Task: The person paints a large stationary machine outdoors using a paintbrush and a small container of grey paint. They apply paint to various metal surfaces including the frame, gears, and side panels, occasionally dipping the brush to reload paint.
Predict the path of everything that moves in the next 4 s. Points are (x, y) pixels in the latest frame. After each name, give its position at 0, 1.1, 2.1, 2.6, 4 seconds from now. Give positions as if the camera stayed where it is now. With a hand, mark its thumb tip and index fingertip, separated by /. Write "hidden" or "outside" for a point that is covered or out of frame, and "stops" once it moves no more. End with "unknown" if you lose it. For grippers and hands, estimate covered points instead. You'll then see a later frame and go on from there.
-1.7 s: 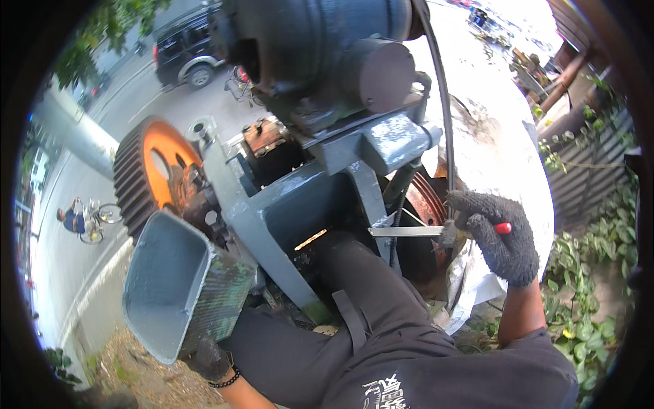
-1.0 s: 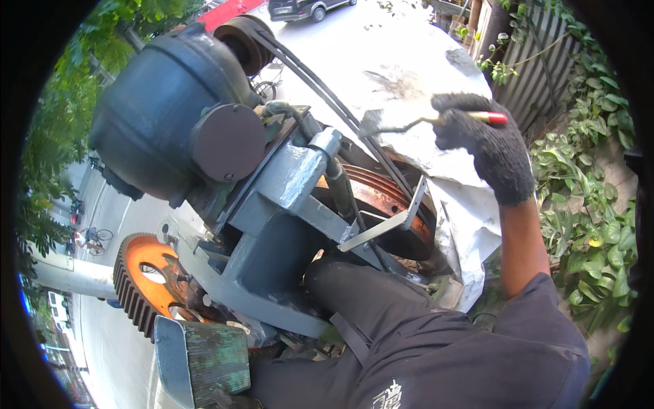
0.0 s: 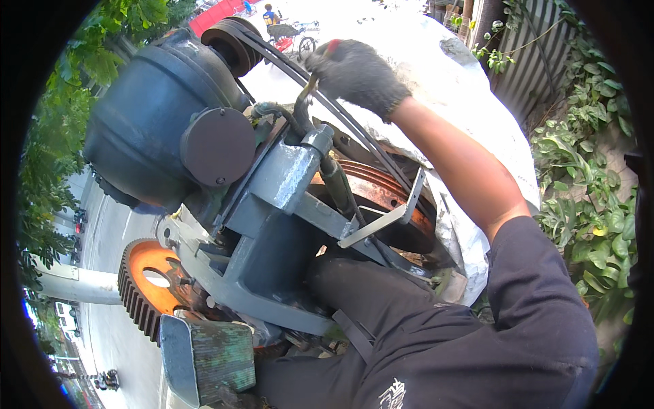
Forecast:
grey paint container: hidden hidden (206, 364) (208, 361) (224, 345)
paintbrush with red-tipped handle: (310, 86) (333, 87) (340, 105) (346, 89) (351, 188)
right hand: (311, 70)/(325, 68) (328, 63)/(337, 81) (333, 72)/(340, 86) (347, 64)/(347, 77) (423, 155)/(391, 121)

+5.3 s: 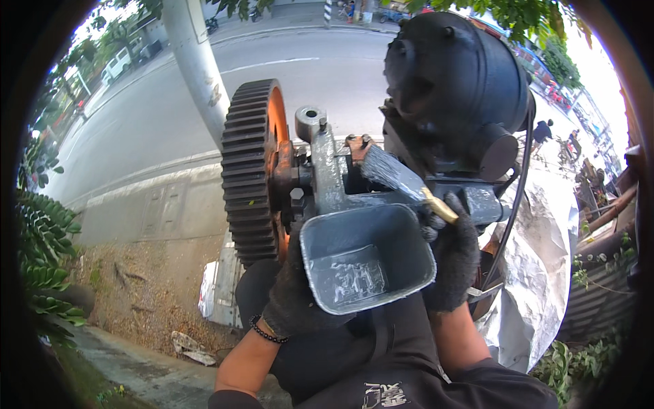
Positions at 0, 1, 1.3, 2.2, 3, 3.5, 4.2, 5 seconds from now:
grey paint container: (366, 258) (369, 266) (352, 265) (456, 231) (371, 198) (369, 293) (293, 111) (225, 61)
paintbrush with red-tipped handle: (425, 194) (386, 250) (372, 262) (520, 201) (424, 181) (408, 261) (324, 92) (257, 45)
left hand: (355, 311)/(319, 232) (352, 303)/(330, 230) (350, 305)/(311, 224) (371, 298)/(335, 194) (268, 155)/(218, 140) (247, 167)/(213, 164) (255, 173)/(219, 172) (257, 168)/(221, 157)
right hand: (464, 210)/(446, 190) (407, 250)/(404, 217) (434, 275)/(448, 213) (495, 250)/(512, 230) (397, 266)/(407, 235) (381, 310)/(388, 273) (295, 171)/(328, 119) (236, 82)/(294, 42)

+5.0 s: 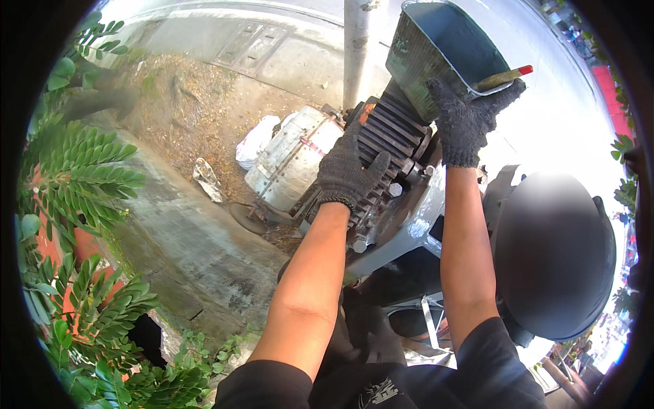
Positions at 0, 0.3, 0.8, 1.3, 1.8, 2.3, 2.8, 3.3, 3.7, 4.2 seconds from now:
grey paint container: (442, 56) (447, 72) (442, 115) stops
paintbrush with red-tipped handle: (493, 81) (491, 81) hidden hidden hidden hidden hidden hidden (506, 79) (506, 79)
left hand: (384, 157)/(354, 114) (384, 155)/(356, 114) (387, 153)/(350, 120) (375, 144)/(348, 114) (376, 144)/(347, 110) (380, 136)/(360, 112) (366, 128)/(361, 113) (366, 133)/(340, 113) (373, 147)/(342, 120) (380, 152)/(348, 121)
right hand: (430, 71)/(518, 81) (453, 89)/(512, 87) (439, 221)/(452, 201) (376, 311)/(380, 302) (380, 306)/(382, 299) (382, 330)/(388, 322) (389, 340)/(394, 331) (379, 335)/(389, 318) (490, 149)/(506, 139) (442, 85)/(533, 89)

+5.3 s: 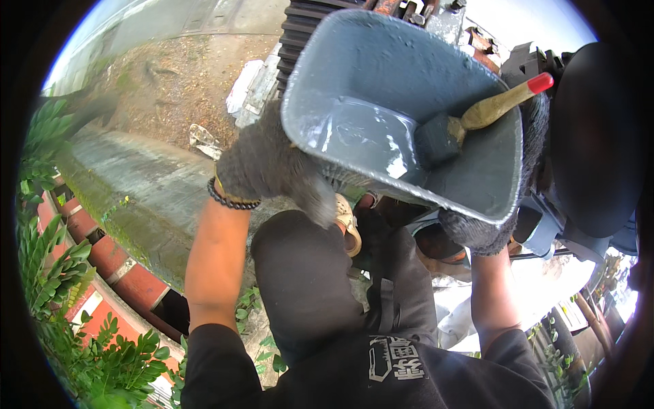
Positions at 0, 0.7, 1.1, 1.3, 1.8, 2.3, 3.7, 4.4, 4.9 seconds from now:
grey paint container: (404, 121) (404, 159) hidden hidden hidden (411, 175) (414, 171) (413, 175) (390, 143)
paintbrush with red-tipped handle: (480, 116) (451, 163) (463, 163) (463, 181) (468, 194) (478, 217) (504, 215) (491, 244) (520, 276)
left hand: (354, 185)/(367, 80) (366, 224)/(378, 87) unknown
right hand: (450, 171)/(470, 138) (457, 165)/(468, 128) (496, 195)/(499, 163) (487, 200)/(491, 172) (483, 221)/(487, 185) (501, 231)/(496, 208) (523, 239)/(523, 225) (499, 284)/(491, 275) (526, 290)/(518, 283)

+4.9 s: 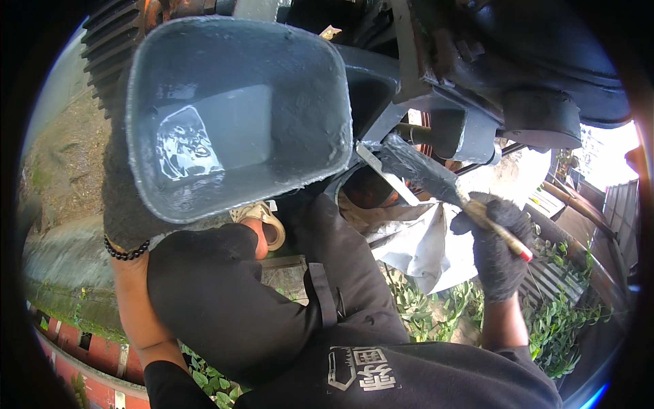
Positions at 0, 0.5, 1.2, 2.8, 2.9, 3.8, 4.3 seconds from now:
grey paint container: (238, 118) (242, 113) (234, 124) (230, 133) (230, 132) (233, 122) (233, 103)
paintbrush with red-tipped handle: (465, 202) (420, 172) (408, 155) (422, 169) (422, 169) (426, 220) (390, 202)
left hand: (199, 191)/(158, 104) (192, 189)/(149, 110) (171, 204)/(123, 139) (172, 197)/(133, 139) (172, 198)/(133, 140) (184, 186)/(155, 125) (183, 169)/(160, 110)
right hand: (480, 218)/(467, 211) (424, 177)/(424, 164) (410, 156)/(409, 153) (419, 169)/(419, 162) (420, 169)/(419, 162) (436, 229)/(434, 220) (393, 210)/(390, 201)

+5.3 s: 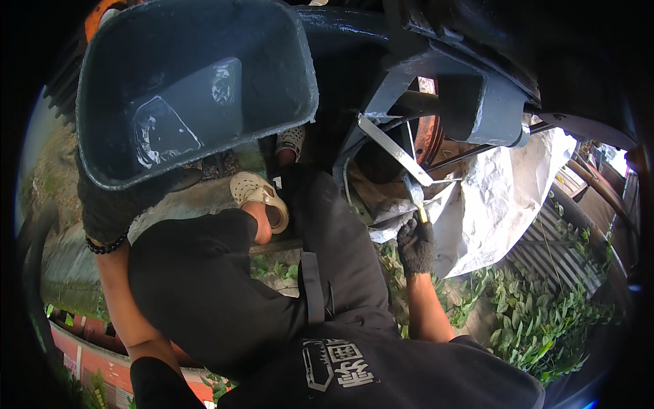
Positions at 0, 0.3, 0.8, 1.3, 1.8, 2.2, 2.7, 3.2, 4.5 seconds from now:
grey paint container: (196, 90) (193, 95) (193, 110) (193, 116) (192, 118) (188, 118) (184, 111) (175, 100) hidden
paintbrush with red-tipped handle: (420, 207) (417, 229) (383, 193) (393, 199) (399, 206) (396, 186) (372, 204) (503, 130) hidden
left hand: (163, 171)/(136, 118) (164, 171)/(137, 114) (158, 178)/(124, 125) (162, 178)/(126, 123) (162, 176)/(123, 117) (158, 178)/(114, 120) (155, 173)/(108, 112) (160, 163)/(81, 101) unknown
right hand: (427, 217)/(417, 210) (427, 235)/(424, 228) (373, 215)/(370, 205) (358, 235)/(362, 227) (357, 235)/(363, 230) (361, 220)/(367, 215) (368, 245)/(365, 230) (533, 178)/(578, 177) (280, 195)/(284, 132)

